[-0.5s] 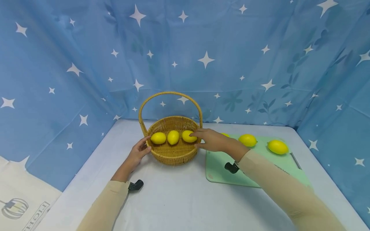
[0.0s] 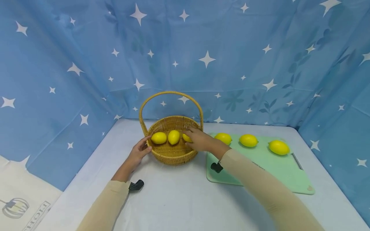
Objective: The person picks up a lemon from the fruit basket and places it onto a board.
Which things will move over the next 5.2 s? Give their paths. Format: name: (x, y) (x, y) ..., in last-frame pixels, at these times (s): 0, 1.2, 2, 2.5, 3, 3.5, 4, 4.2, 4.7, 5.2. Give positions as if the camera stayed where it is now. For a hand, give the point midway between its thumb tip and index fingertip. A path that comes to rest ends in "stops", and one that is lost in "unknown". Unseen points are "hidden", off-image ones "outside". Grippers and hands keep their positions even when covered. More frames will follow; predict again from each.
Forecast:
yellow lemon: (187, 137) (184, 139) (181, 142) (182, 142) (189, 140) (199, 144) (208, 149) (212, 151) (219, 158) (224, 161)
right hand: (186, 139) (185, 138) (185, 141) (185, 141) (192, 141) (201, 144) (210, 150) (214, 153) (221, 159) (226, 162)

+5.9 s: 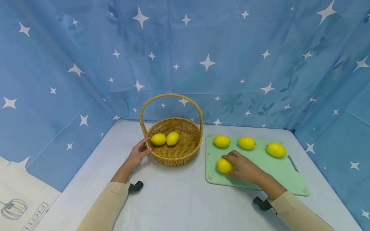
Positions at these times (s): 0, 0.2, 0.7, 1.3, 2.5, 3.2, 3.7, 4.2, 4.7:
right hand: (228, 167) (227, 167) (226, 166) (220, 158) (180, 144) (175, 143) stops

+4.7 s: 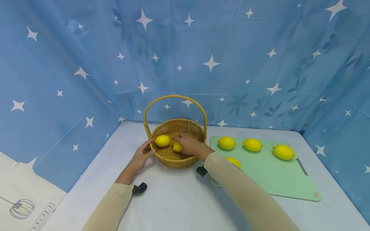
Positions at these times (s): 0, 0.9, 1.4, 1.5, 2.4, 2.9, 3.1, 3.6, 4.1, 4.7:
yellow lemon: (177, 147) (179, 146) (186, 146) (187, 146) (208, 144) (220, 147) (223, 151) (235, 156) (247, 159) (255, 165)
right hand: (178, 145) (180, 145) (187, 147) (189, 147) (207, 145) (220, 148) (224, 151) (235, 157) (247, 160) (255, 165)

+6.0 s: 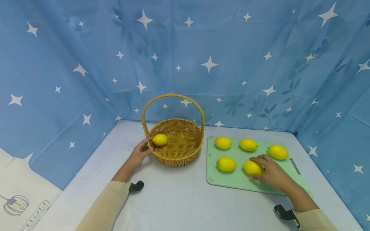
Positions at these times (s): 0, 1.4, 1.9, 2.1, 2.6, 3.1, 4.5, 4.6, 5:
right hand: (253, 168) (255, 168) (252, 168) (250, 166) (229, 157) (207, 151) (176, 145) (175, 145) (168, 144)

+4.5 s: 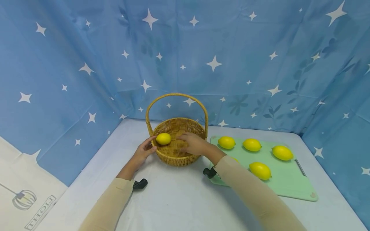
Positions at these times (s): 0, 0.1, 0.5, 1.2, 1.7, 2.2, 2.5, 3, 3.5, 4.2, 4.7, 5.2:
yellow lemon: (164, 139) (164, 139) (164, 139) (162, 140) (161, 141) (163, 142) (164, 144) (167, 146) (170, 145) (177, 144) (182, 142) (190, 141)
right hand: (180, 144) (178, 144) (172, 143) (164, 142) (164, 142) (165, 142) (166, 144) (170, 146) (173, 145) (179, 144) (184, 143) (192, 142)

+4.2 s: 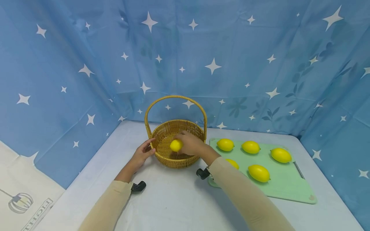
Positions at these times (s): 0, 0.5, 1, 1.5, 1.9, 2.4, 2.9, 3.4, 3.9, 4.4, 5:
yellow lemon: (176, 146) (181, 145) (189, 143) (198, 144) (207, 145) (219, 146) (231, 150) (243, 152) (262, 154) (275, 162) (282, 168)
right hand: (178, 146) (183, 145) (191, 144) (198, 144) (208, 146) (221, 147) (232, 151) (245, 153) (264, 155) (275, 163) (284, 169)

